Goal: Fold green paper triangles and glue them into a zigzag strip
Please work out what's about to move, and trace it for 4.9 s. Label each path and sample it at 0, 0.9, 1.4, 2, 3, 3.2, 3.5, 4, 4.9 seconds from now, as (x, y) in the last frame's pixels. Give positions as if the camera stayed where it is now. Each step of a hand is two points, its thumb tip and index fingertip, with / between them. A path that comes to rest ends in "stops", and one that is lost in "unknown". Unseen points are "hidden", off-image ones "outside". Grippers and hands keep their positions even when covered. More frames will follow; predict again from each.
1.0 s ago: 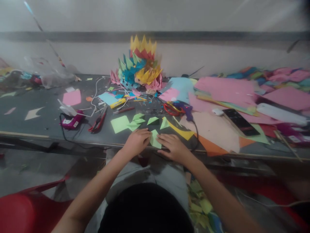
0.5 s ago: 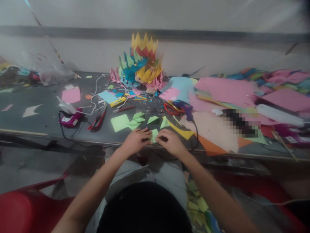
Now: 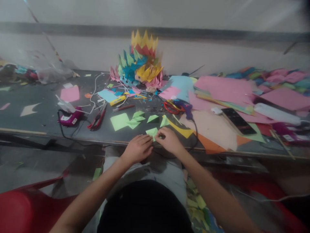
light green folded paper: (153, 133) (154, 124) stops
light green paper square: (120, 121) (121, 120) (119, 116) (151, 129) (154, 133) (155, 137) stops
left hand: (151, 147)/(155, 142) (129, 128)/(128, 121) (119, 120)/(116, 115) (147, 139)/(147, 125) (144, 130)/(146, 124) (147, 133)/(150, 133) (145, 135)/(152, 137) (146, 139)/(152, 139) (146, 139)/(151, 140)
right hand: (156, 137)/(158, 139) (158, 140)/(155, 134) (163, 137)/(160, 133) (151, 130)/(150, 132) (160, 132)/(161, 133) (163, 132)/(160, 134) (166, 135)/(158, 136) stops

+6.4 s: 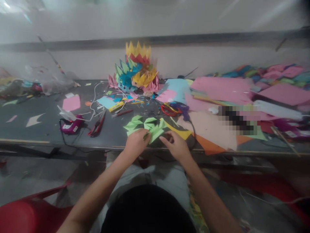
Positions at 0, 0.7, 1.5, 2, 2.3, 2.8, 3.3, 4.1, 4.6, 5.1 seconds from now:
light green paper square: (155, 134) (156, 142) (157, 145) (158, 145) (158, 145) (158, 146) (157, 147) (159, 146) (158, 144) (162, 137)
left hand: (150, 134)/(149, 137) (150, 137)/(149, 138) (154, 144)/(154, 142) (153, 144)/(154, 143) (153, 145)/(154, 143) (153, 145)/(154, 144) (155, 144)/(156, 140) (158, 153)/(158, 140) (151, 150)/(153, 143) (160, 140)/(159, 138)
right hand: (160, 136)/(164, 135) (160, 135)/(159, 137) (161, 143)/(156, 142) (161, 142)/(157, 141) (161, 142)/(156, 141) (161, 142)/(157, 142) (160, 143)/(157, 144) (158, 138)/(154, 135) (160, 139)/(156, 135) (167, 142)/(162, 143)

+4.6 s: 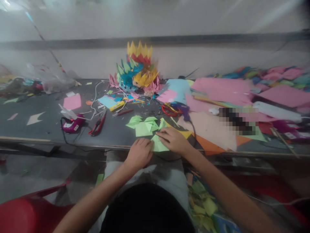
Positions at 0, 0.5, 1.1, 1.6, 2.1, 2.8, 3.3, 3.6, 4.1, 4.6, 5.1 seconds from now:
light green paper square: (159, 144) (162, 137) (160, 137) (159, 137) (160, 136) (159, 138) (158, 140) stops
left hand: (151, 150)/(153, 143) (161, 140)/(160, 138) (157, 142)/(159, 140) (157, 143)/(159, 143) (157, 143)/(159, 144) (156, 150)/(159, 145) (155, 141)/(157, 137) (156, 142)/(157, 143) (157, 144)/(157, 143) (157, 147)/(159, 147) (159, 149)/(158, 148)
right hand: (160, 139)/(156, 135) (168, 142)/(162, 143) (163, 139)/(165, 142) (163, 139)/(165, 142) (162, 140)/(164, 141) (169, 142)/(167, 139) (165, 152)/(161, 146) (166, 146)/(163, 146) (160, 140)/(162, 141) (160, 140)/(162, 141) (164, 141)/(166, 138)

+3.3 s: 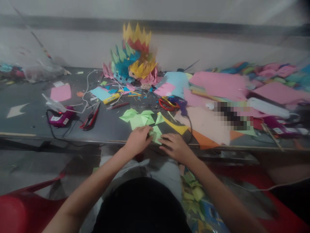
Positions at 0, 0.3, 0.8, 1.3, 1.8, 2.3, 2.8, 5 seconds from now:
light green paper square: (155, 135) (156, 133) (154, 131) (153, 131) (154, 132) (154, 132) (155, 131) (158, 129)
left hand: (152, 135)/(154, 131) (153, 137)/(153, 138) (154, 139)/(153, 138) (154, 142)/(155, 141) (156, 144)/(154, 143) (154, 142)/(155, 140) (151, 133)/(151, 134) (140, 129)/(138, 124)
right hand: (161, 147)/(158, 141) (162, 141)/(159, 141) (157, 134)/(158, 136) (157, 134)/(159, 135) (161, 136)/(163, 133) (162, 137)/(158, 135) (160, 135)/(157, 135) (173, 196)/(177, 179)

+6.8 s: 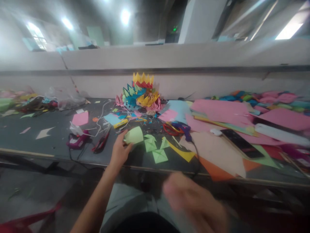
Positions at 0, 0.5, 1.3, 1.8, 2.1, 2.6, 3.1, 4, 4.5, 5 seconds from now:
light green paper square: (134, 135) (154, 156) (156, 158) (156, 159) (156, 158) (157, 160) (155, 159) (155, 156) (157, 162) (158, 161)
left hand: (132, 143)/(128, 132) (151, 165)/(152, 152) (146, 154)/(153, 157) (146, 157)/(153, 160) (146, 158)/(152, 160) (148, 162)/(153, 162) (141, 162)/(149, 155) (147, 150)/(144, 146) (148, 156)/(145, 158) (150, 156)/(149, 157)
right hand: (174, 201)/(161, 197) (158, 153)/(155, 146) (165, 156)/(159, 157) (165, 159)/(158, 160) (165, 159)/(158, 160) (164, 159)/(158, 160) (167, 161)/(157, 157) (157, 152)/(155, 154) (160, 155)/(161, 158) (161, 156)/(162, 154)

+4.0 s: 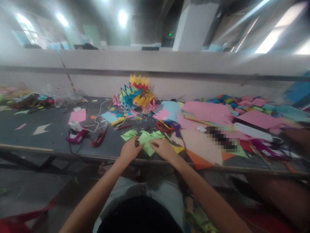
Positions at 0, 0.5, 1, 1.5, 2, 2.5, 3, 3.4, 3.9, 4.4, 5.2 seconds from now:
light green paper square: (149, 148) (150, 154) (152, 153) (153, 154) (153, 155) (153, 155) (153, 155) (154, 155) (154, 154) (152, 155) (154, 150)
left hand: (142, 143)/(140, 140) (143, 149)/(141, 151) (144, 148)/(144, 150) (150, 154)/(150, 152) (150, 155)/(151, 154) (150, 155)/(151, 154) (151, 153)/(152, 152) (152, 155)/(153, 150) (154, 159)/(153, 151) (147, 160)/(148, 156) (152, 156)/(152, 155)
right hand: (151, 144)/(149, 147) (153, 147)/(155, 150) (154, 148)/(156, 147) (155, 151)/(151, 150) (157, 153)/(152, 152) (157, 153)/(153, 153) (156, 153)/(153, 153) (159, 153)/(158, 156) (154, 149)/(150, 145) (153, 153)/(151, 148) (156, 153)/(158, 155)

